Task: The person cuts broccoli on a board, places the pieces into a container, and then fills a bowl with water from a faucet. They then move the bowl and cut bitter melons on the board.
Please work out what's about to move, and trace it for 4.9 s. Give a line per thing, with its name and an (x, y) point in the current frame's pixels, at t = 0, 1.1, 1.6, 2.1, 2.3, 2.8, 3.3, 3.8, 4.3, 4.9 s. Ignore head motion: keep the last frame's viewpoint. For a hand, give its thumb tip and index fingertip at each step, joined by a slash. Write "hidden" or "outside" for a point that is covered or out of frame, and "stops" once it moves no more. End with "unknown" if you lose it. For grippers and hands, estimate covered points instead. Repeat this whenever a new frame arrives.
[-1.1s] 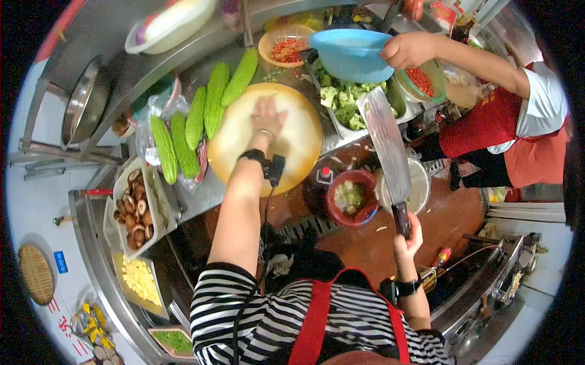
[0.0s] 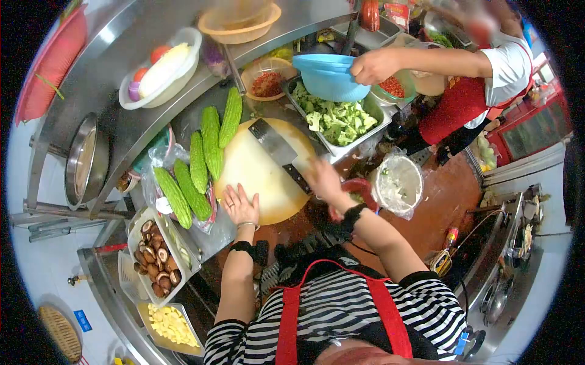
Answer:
steel cleaver with dark handle: (277, 151) (277, 151) (277, 151) (275, 146) (283, 145) (290, 148) (285, 152) (290, 154) (285, 156) (281, 165)
light blue plastic basket: (331, 77) outside hidden hidden hidden hidden hidden hidden hidden hidden
green bitter melon: (231, 116) (231, 116) (231, 116) (231, 116) (231, 116) (231, 116) (231, 107) (245, 168) (249, 188) (252, 189)
left hand: (256, 196)/(237, 184) (254, 197)/(237, 186) (254, 196)/(235, 185) (293, 201)/(283, 184) (271, 190)/(259, 173) (290, 185)/(293, 180) (232, 131)/(226, 118) (232, 202)/(226, 180) (262, 196)/(248, 178) (259, 197)/(246, 176)
right hand: (309, 174)/(313, 160) outside unknown

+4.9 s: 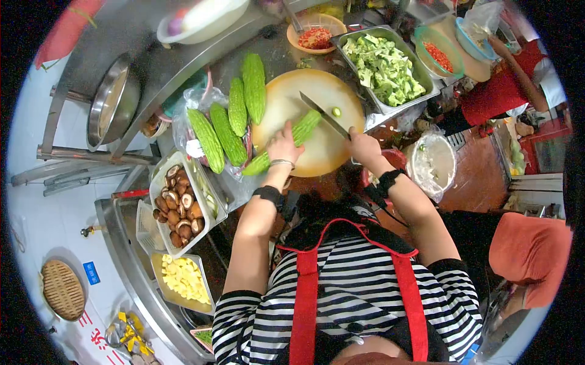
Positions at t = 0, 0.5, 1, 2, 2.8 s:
steel cleaver with dark handle: (326, 117) (351, 119) (339, 125) (334, 165) (357, 111)
green bitter melon: (254, 88) (254, 88) (254, 88) (255, 79) (314, 138)
left hand: (300, 147)/(290, 123) (276, 137)/(284, 136) (269, 134)/(277, 131) (258, 99)/(243, 84) (284, 175)/(294, 153)
right hand: (347, 142)/(354, 137) (372, 153)/(379, 152) (363, 155)/(367, 150) (368, 180)/(368, 170) (382, 143)/(388, 142)

